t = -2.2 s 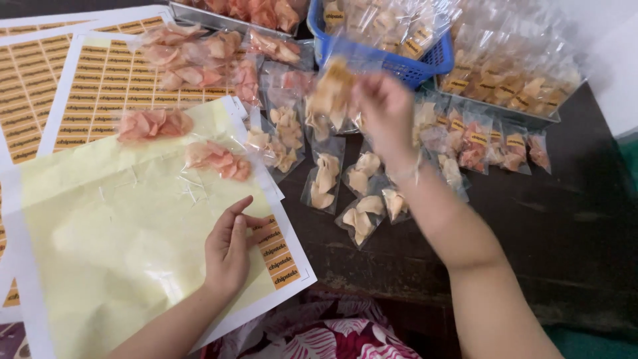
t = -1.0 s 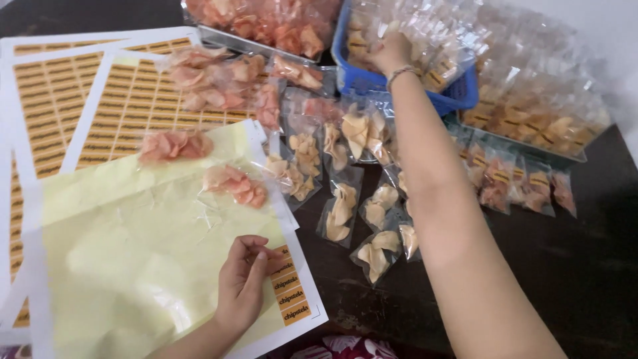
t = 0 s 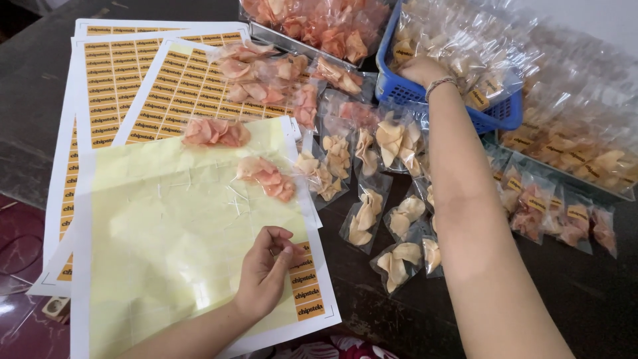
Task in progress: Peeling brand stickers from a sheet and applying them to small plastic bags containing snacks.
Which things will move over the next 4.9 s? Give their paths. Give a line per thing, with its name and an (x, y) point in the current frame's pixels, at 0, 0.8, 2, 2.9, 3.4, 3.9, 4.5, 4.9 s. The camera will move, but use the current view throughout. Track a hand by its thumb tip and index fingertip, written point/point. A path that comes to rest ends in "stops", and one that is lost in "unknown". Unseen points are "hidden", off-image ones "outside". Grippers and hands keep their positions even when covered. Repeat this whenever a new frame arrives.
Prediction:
labeled clear bag of pale chips: (429, 46) (424, 57) (440, 56) (434, 66) (450, 91) (450, 91) (450, 91) hidden
left hand: (287, 247)/(291, 239) (287, 248)/(289, 241) (291, 254)/(292, 249) (289, 257)/(292, 252) (290, 258)/(294, 250) (305, 264)/(304, 259) (309, 263)/(307, 255) (307, 283)/(300, 262)
right hand: (398, 74)/(397, 84) (414, 38)/(416, 56) (412, 79)/(415, 75) (421, 64)/(425, 50) (371, 138)/(378, 139) outside outside outside

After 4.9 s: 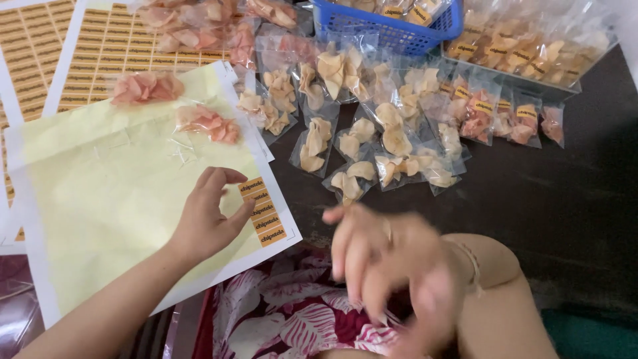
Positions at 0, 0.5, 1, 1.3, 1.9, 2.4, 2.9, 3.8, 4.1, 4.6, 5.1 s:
clear bag of pale chips: (315, 144) (315, 144) (309, 139) (295, 146) (269, 153) stops
orange brand sticker: (251, 185) (251, 185) (251, 185) (251, 185) (251, 185) (251, 185) (251, 185) (246, 203) stops
left hand: (250, 202)/(241, 185) (248, 222)/(239, 186) (255, 223)/(242, 186) (251, 221)/(241, 185) (250, 225)/(242, 190) (251, 222)/(241, 189) (250, 220)/(240, 193) (245, 209)/(239, 203) stops
right hand: (392, 358)/(381, 323) (314, 161)/(310, 136) (300, 187)/(288, 167) (292, 198)/(291, 182) (266, 211)/(260, 199) (247, 219)/(242, 190) (251, 216)/(248, 192) (245, 205)/(245, 200) (243, 204)/(245, 199) stops

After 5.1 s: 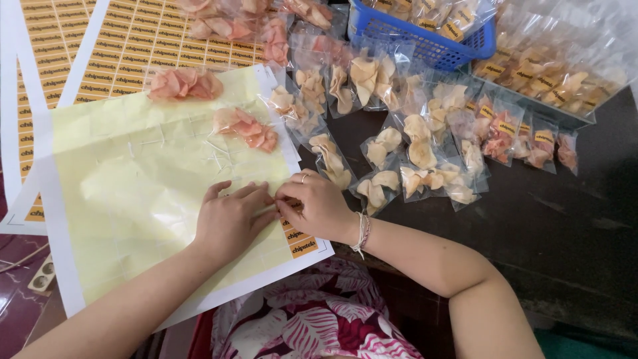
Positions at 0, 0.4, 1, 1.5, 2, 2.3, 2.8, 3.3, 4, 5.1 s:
clear bag of pale chips: (330, 160) (330, 160) (330, 160) (330, 160) (330, 160) (330, 160) (330, 160) (330, 160) (330, 160) (306, 191)
orange brand sticker: (279, 201) (280, 201) (282, 196) (287, 192) (289, 187) (289, 187) (280, 196) (279, 201) (291, 185) (327, 131)
left hand: (275, 212)/(268, 203) (276, 213)/(267, 203) (275, 216)/(266, 197) (276, 217)/(268, 196) (276, 217)/(275, 200) (276, 217)/(273, 201) (277, 207)/(273, 208) (269, 201)/(271, 203) (272, 206)/(273, 193) (285, 222)/(280, 198)
right hand: (276, 201)/(279, 203) (277, 198)/(281, 204) (283, 196)/(284, 199) (288, 190)/(289, 194) (293, 184)/(293, 188) (295, 184)/(294, 186) (278, 208)/(282, 207) (286, 196)/(286, 177) (303, 176)/(303, 177) (306, 203)/(338, 137)

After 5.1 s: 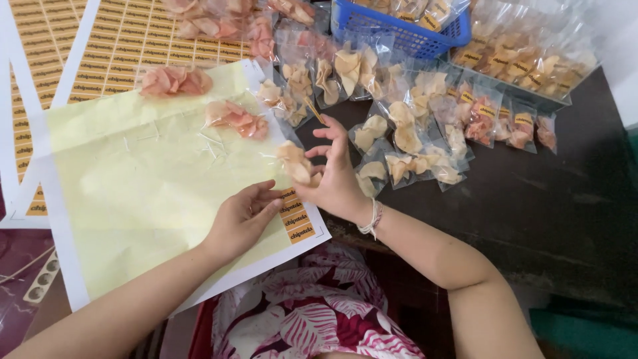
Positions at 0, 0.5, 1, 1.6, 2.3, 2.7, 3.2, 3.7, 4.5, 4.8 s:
clear bag of pale chips: (295, 163) (265, 176) (262, 178) (261, 176) (261, 170) stops
orange brand sticker: (313, 110) (295, 119) (293, 124) (279, 167) (276, 155) (292, 120) (271, 177) (265, 182) stops
left hand: (279, 204)/(273, 184) (261, 189)/(248, 181) (273, 181)/(260, 189) (265, 186)/(255, 185) (263, 178)/(257, 180) (256, 177)/(252, 177) (254, 176)/(251, 175) (251, 173)/(254, 166) (261, 183)/(258, 166) (262, 182)/(259, 173)
right hand: (298, 184)/(324, 119) (266, 189)/(307, 128) (275, 178)/(305, 130) (291, 155)/(287, 163) (283, 164)/(284, 153) (278, 174)/(305, 126) (281, 170)/(283, 174) (275, 174)/(277, 177) stops

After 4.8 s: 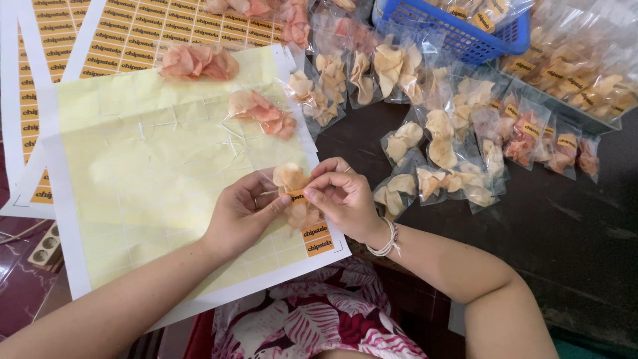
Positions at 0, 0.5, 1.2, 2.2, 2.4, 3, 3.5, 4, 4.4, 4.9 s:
left hand: (290, 197)/(287, 184) (290, 195)/(286, 190) (294, 196)/(286, 193) (294, 205)/(276, 201) (293, 205)/(275, 201) (294, 207)/(276, 203) (294, 207)/(275, 203) (295, 204)/(277, 202) (289, 202)/(281, 197) (292, 205)/(283, 193)
right hand: (306, 191)/(306, 193) (306, 193)/(306, 194) (304, 194)/(307, 194) (299, 203)/(304, 198) (300, 203)/(308, 194) (305, 196)/(317, 169) (302, 200)/(312, 168) (301, 201)/(309, 169) (304, 197)/(309, 167) (296, 210)/(306, 162)

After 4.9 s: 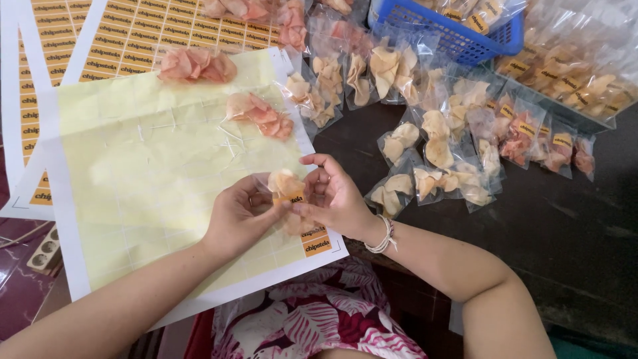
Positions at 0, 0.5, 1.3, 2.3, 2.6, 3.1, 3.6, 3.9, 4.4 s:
right hand: (293, 209)/(302, 162) (296, 205)/(303, 159) (305, 201)/(302, 158) (298, 202)/(305, 161) (299, 202)/(306, 161) (299, 202)/(303, 159) (297, 206)/(300, 163) (294, 206)/(299, 165) (298, 200)/(302, 163)

